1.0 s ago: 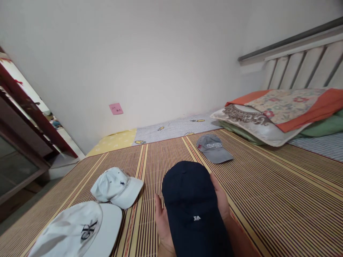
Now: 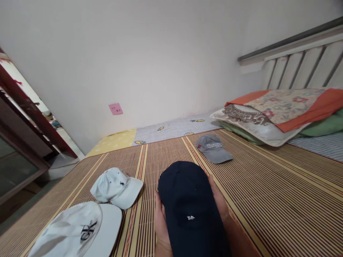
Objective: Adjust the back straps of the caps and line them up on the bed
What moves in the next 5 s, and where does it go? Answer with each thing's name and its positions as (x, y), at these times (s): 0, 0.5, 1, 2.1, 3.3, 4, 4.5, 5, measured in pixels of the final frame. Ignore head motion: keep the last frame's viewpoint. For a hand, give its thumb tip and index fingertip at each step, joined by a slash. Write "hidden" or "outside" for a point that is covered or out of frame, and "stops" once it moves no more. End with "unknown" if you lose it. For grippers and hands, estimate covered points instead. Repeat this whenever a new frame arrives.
navy baseball cap: (190, 207) (189, 209) (190, 209) (184, 198) (179, 147) (182, 149) (184, 151) (185, 152)
left hand: (157, 194)/(171, 182) (158, 193)/(168, 184) (155, 193)/(172, 183) (166, 198)/(159, 180) (159, 194)/(158, 182) (167, 194)/(167, 187) stops
right hand: (204, 173)/(189, 177) (211, 172)/(194, 177) (209, 173)/(192, 177) (209, 170)/(193, 170) (193, 159)/(194, 152) (191, 158)/(193, 155) (196, 158)/(196, 159) (194, 163)/(198, 158)

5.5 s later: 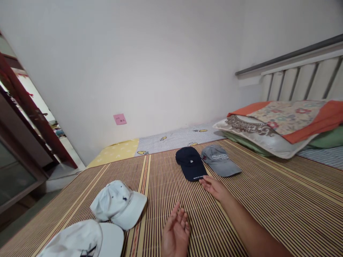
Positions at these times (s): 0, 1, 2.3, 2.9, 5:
right hand: (202, 177)/(204, 175) (201, 172)/(201, 168) (228, 175)/(232, 179) (228, 169)/(226, 170) unknown

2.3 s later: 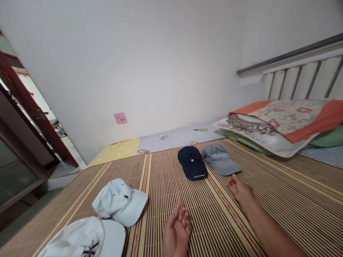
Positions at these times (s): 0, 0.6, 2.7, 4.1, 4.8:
right hand: (228, 173)/(232, 177) (229, 168)/(227, 169) unknown

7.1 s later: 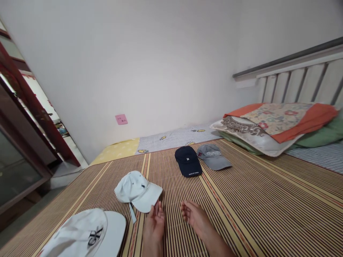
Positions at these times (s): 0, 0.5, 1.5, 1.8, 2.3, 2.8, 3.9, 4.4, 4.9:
white cap with polo logo: (138, 191) (150, 191) (175, 192) (177, 193) (176, 196) (181, 202) (184, 211) (185, 214) (184, 214)
left hand: (156, 205)/(153, 197) (168, 204)/(166, 202) (189, 215)/(187, 212) (189, 214)/(189, 211) (169, 206)/(171, 200) (173, 209)/(173, 203) (172, 204)/(178, 203) (171, 206)/(175, 203) unknown
right hand: (182, 201)/(182, 205) (182, 200)/(182, 203) (199, 188)/(191, 191) (197, 188)/(191, 190) unknown

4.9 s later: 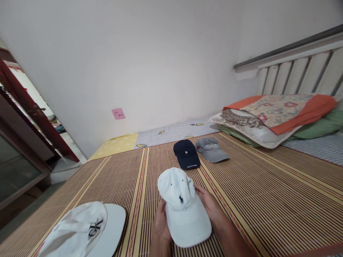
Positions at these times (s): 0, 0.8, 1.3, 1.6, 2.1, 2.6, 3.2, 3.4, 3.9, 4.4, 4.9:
white cap with polo logo: (182, 205) (182, 204) (181, 206) (176, 209) (174, 209) (171, 198) (176, 204) (175, 205) (175, 209) (168, 208) (177, 206)
right hand: (191, 183)/(187, 184) (189, 186)/(184, 185) (189, 186)/(185, 187) (186, 187)/(185, 190) (186, 189)/(187, 195) (191, 182)/(188, 185) (188, 183)/(187, 194) (186, 185)/(189, 195) (181, 193)/(181, 194) (171, 217)/(170, 212) (194, 183)/(192, 187)

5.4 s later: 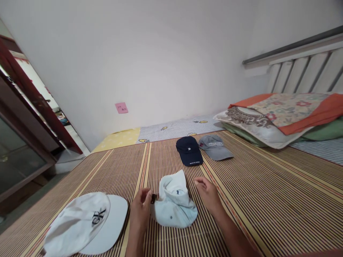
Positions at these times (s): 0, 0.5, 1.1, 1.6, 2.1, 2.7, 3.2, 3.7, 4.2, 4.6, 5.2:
white cap with polo logo: (175, 202) (168, 201) (173, 202) (176, 204) (176, 199) (181, 203) (182, 211) (186, 206) (182, 198) (185, 199) (185, 215)
left hand: (152, 190)/(152, 191) (148, 189)/(149, 191) (159, 195)/(157, 192) (165, 203)/(163, 206) unknown
right hand: (196, 181)/(194, 181) (176, 203)/(170, 192) (187, 193)/(182, 192) (189, 193)/(185, 191) (203, 189)/(200, 190) (199, 185)/(198, 186) (194, 203)/(191, 198) (196, 190)/(194, 187) (194, 189)/(189, 186) (192, 190)/(188, 187) (193, 207)/(184, 203)

